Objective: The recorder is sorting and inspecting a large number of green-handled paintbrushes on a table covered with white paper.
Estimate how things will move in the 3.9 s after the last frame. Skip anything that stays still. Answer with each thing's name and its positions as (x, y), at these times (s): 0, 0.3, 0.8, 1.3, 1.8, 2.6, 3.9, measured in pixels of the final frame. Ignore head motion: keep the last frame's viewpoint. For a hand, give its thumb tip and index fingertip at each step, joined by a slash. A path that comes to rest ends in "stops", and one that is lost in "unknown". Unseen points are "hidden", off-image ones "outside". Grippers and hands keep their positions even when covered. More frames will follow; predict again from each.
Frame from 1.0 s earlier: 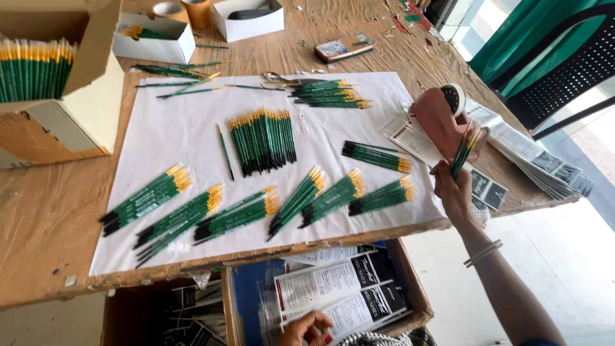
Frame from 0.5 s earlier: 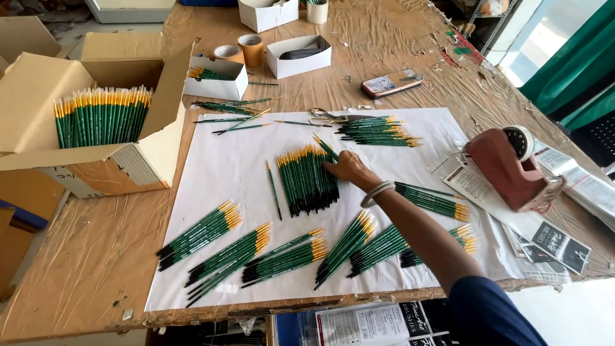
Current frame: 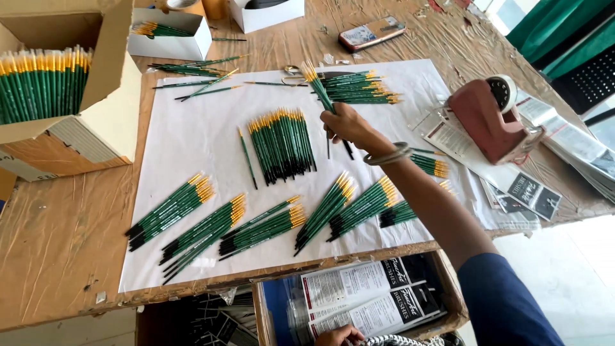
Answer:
bunch of green-handled paintbrushes: (325, 101) (437, 204) (373, 205) stops
right hand: (323, 118)/(330, 126) (396, 206)/(385, 209) (363, 229)/(354, 228) (362, 235)/(359, 230) (362, 231)/(359, 223) (362, 239)/(358, 229) (361, 234)/(359, 233)

